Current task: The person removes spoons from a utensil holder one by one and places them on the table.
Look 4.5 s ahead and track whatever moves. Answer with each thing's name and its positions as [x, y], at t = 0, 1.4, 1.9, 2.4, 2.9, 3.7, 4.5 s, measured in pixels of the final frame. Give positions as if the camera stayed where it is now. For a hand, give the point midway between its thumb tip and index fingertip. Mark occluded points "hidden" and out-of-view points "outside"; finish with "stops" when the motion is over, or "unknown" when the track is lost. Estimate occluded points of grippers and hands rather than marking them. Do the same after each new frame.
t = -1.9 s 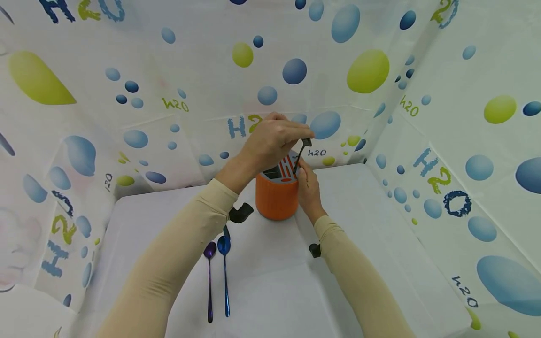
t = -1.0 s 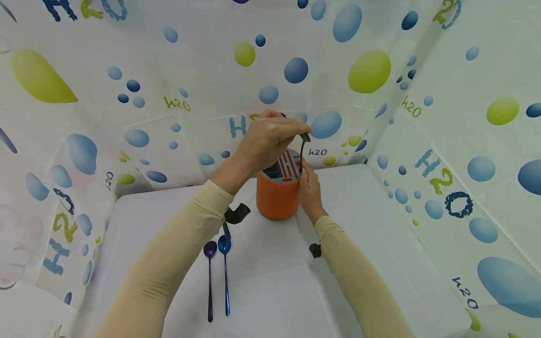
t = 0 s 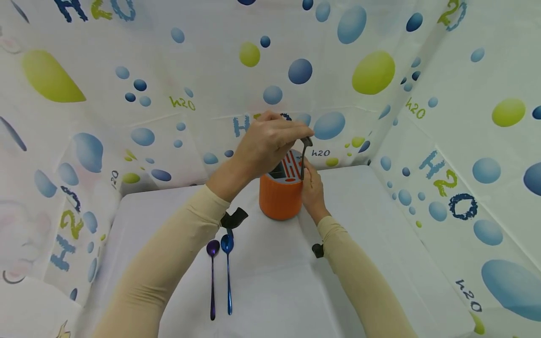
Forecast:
dark metal spoon: [303, 158] [282, 201] [275, 204] [265, 212] [260, 219] [254, 232] [247, 247]
left hand: [298, 134] [274, 176] [265, 180] [258, 182] [254, 188] [248, 195] [240, 208]

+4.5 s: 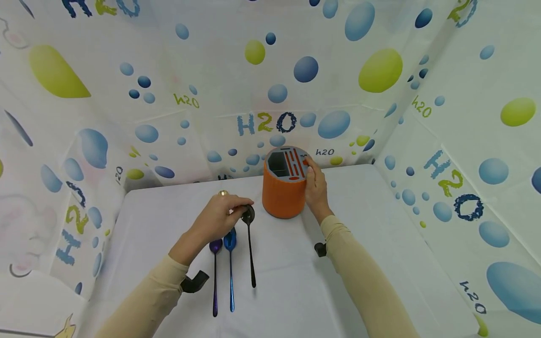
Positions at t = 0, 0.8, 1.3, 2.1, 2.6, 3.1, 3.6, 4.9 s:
dark metal spoon: [250, 245] [244, 260] [245, 264] [245, 266] stops
left hand: [244, 206] [238, 221] [238, 225] [239, 228] stops

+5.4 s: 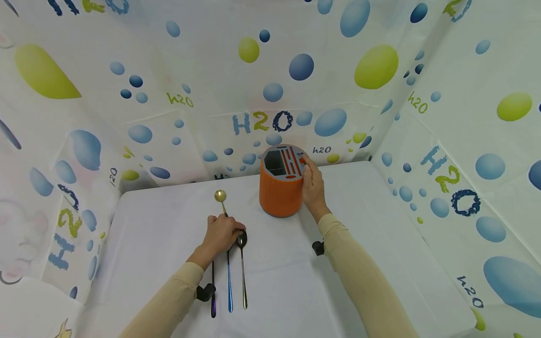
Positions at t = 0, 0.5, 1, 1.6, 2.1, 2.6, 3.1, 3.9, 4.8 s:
left hand: [237, 231] [238, 231] [237, 230] [237, 226] [237, 223] [236, 221] [237, 219] [238, 214] [228, 207]

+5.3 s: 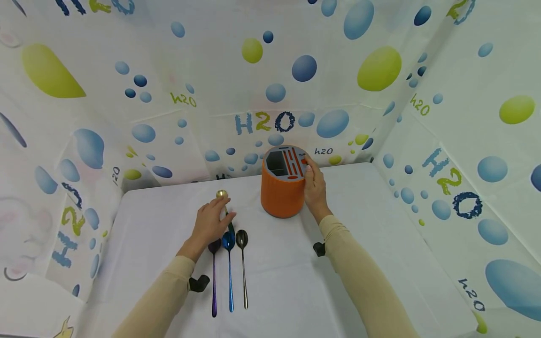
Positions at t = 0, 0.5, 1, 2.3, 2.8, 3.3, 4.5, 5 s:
left hand: [225, 206] [220, 205] [218, 203] [220, 194] [217, 192] stops

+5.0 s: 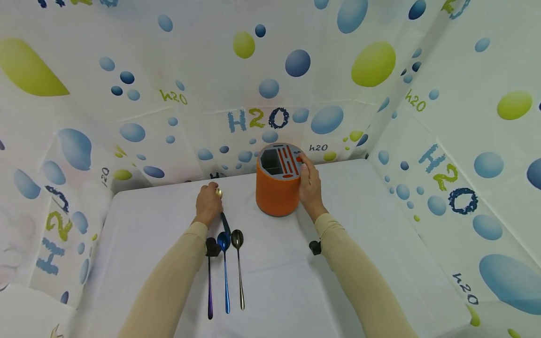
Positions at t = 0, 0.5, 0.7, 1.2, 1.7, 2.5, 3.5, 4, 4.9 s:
gold spoon with dark green handle: [222, 213] [222, 213] [222, 213] [221, 212] [221, 211] [221, 208] [219, 204] [219, 201] [225, 200]
left hand: [211, 191] [209, 190] [208, 189] [207, 188] [207, 186] [207, 185] [207, 177] [207, 173] [213, 170]

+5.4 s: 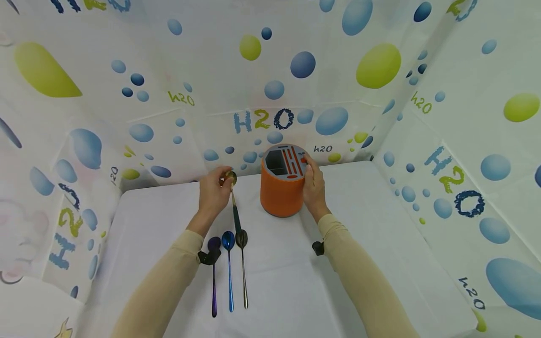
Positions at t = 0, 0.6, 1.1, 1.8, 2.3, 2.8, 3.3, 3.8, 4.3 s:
gold spoon with dark green handle: [234, 203] [237, 208] [242, 218] [248, 229] [254, 241] [257, 250] [258, 255] [258, 257] [258, 259]
left hand: [225, 173] [230, 179] [235, 188] [242, 200] [248, 211] [251, 219] [252, 224] [251, 227] [251, 228]

